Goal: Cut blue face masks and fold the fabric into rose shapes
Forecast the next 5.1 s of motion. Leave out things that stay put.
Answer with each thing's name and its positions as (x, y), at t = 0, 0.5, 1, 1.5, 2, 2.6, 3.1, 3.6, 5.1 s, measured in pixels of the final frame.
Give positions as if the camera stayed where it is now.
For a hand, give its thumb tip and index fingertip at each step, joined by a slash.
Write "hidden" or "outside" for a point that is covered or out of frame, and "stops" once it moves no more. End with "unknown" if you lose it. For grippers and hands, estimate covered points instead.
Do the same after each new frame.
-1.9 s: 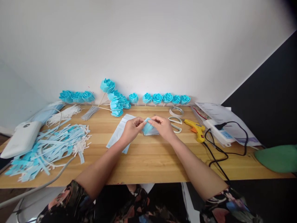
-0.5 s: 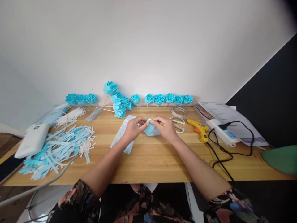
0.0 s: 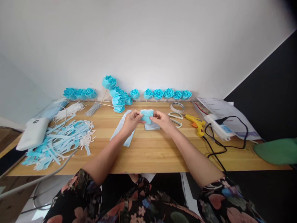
left hand: (146, 115)/(142, 117) (146, 115)/(145, 116) (148, 116)/(145, 119) (147, 115)/(145, 117) (146, 113)/(145, 117) (147, 116)/(145, 119) (146, 116)/(144, 119) (146, 116)/(145, 116) (146, 119)/(146, 122)
right hand: (149, 118)/(150, 118) (149, 118)/(151, 118) (150, 115)/(154, 120) (148, 116)/(149, 117) (150, 114)/(151, 116) (147, 117)/(148, 117) (152, 113)/(152, 113) unknown

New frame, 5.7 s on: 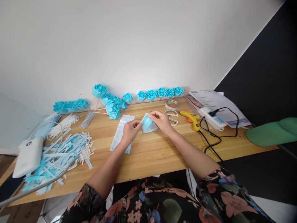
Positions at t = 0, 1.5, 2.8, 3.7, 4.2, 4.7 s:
folded blue mask fabric piece: (147, 122) (141, 120) (137, 118) (132, 117) (129, 116) (127, 115)
white-handled scissors: (170, 116) (170, 116) (165, 116) (162, 114) (156, 114) (151, 127)
left hand: (143, 123)/(143, 126) (139, 119)/(139, 120) (137, 118)/(136, 118) (133, 115)/(132, 115) (130, 114)/(128, 114) (127, 113)/(125, 114)
right hand: (148, 116)/(149, 117) (147, 121)/(144, 111) (164, 115)/(163, 115) (164, 118)/(162, 111) (156, 112)/(147, 113) (152, 125)/(143, 131)

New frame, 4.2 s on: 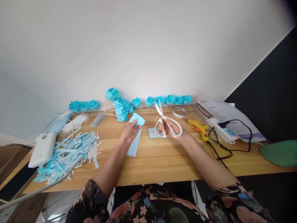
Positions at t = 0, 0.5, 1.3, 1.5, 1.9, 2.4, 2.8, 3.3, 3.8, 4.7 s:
folded blue mask fabric piece: (137, 120) (135, 119) (141, 121) (141, 121) (140, 121) (140, 120) (139, 121) (143, 124) (143, 123) (146, 126)
white-handled scissors: (164, 120) (159, 132) (156, 132) stops
left hand: (138, 118)/(137, 118) (135, 117)/(134, 117) (143, 121)/(142, 121) (142, 120)/(142, 121) (141, 120)/(140, 120) (141, 119)/(141, 119) (140, 119)/(140, 120) (146, 122)/(146, 124) (145, 122)/(144, 122) (149, 124)/(149, 127)
right hand: (165, 118)/(156, 119) (161, 131)/(151, 136) (158, 131)/(148, 136) (159, 129)/(148, 134) (158, 128)/(148, 133) (157, 128)/(148, 133) (159, 128)/(146, 131) (159, 128)/(146, 130) stops

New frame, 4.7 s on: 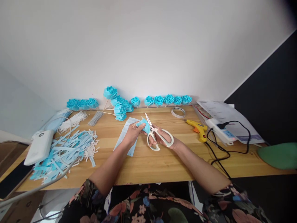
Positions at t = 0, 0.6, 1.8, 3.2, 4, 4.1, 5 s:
folded blue mask fabric piece: (144, 126) (144, 125) (144, 126) (143, 125) (145, 127) (146, 129) (149, 130)
white-handled scissors: (154, 130) (154, 130) (155, 129) (167, 119) (171, 123) stops
right hand: (159, 128)/(145, 127) (158, 128)/(145, 123) (159, 129)/(147, 120) (168, 122)/(167, 116) (153, 124)/(149, 123) (150, 128)/(148, 126) (153, 130)/(149, 128)

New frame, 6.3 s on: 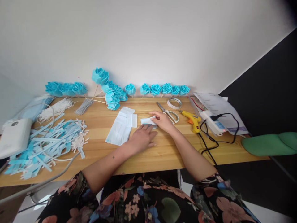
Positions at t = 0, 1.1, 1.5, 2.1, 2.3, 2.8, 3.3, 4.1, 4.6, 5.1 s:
pale blue cut fabric square: (134, 120) (134, 120) (134, 120) (134, 120) (134, 118) (145, 125) (152, 116) (148, 122) stops
left hand: (155, 144)/(155, 134) (152, 136)/(152, 128) (153, 137)/(150, 137) (131, 117)/(127, 119) (131, 116)/(131, 118) (145, 120)/(145, 117) (154, 144)/(157, 133) (156, 144)/(155, 139) (153, 137)/(153, 126) (153, 139)/(151, 132)
right hand: (151, 119)/(148, 113) (153, 116)/(148, 114) (150, 119)/(145, 118) (149, 119)/(144, 119) (149, 118)/(145, 115) (148, 120)/(146, 108) (156, 112)/(156, 102) (153, 119)/(150, 110) (153, 119)/(149, 111) (151, 120)/(145, 121)

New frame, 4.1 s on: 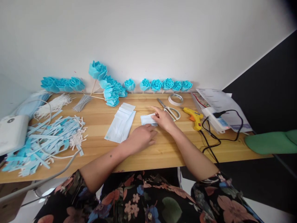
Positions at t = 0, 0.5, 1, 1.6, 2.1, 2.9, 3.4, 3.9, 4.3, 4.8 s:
stack of pale blue fabric squares: (150, 124) (150, 124) (150, 124) (150, 124) (147, 119) (145, 118) (148, 116) (151, 118) stops
left hand: (156, 141)/(156, 137) (153, 134)/(154, 123) (154, 137)/(152, 129) (154, 136)/(152, 131) (154, 136)/(152, 131) (142, 115)/(143, 114) (144, 118)/(144, 113) (146, 118)/(143, 118) (144, 114)/(142, 114) (146, 118)/(144, 115)
right hand: (154, 116)/(150, 107) (154, 115)/(150, 107) (151, 117)/(146, 118) (152, 117)/(146, 118) (150, 117)/(147, 114) (147, 119)/(146, 112) (148, 120)/(147, 116) (151, 115)/(151, 114) stops

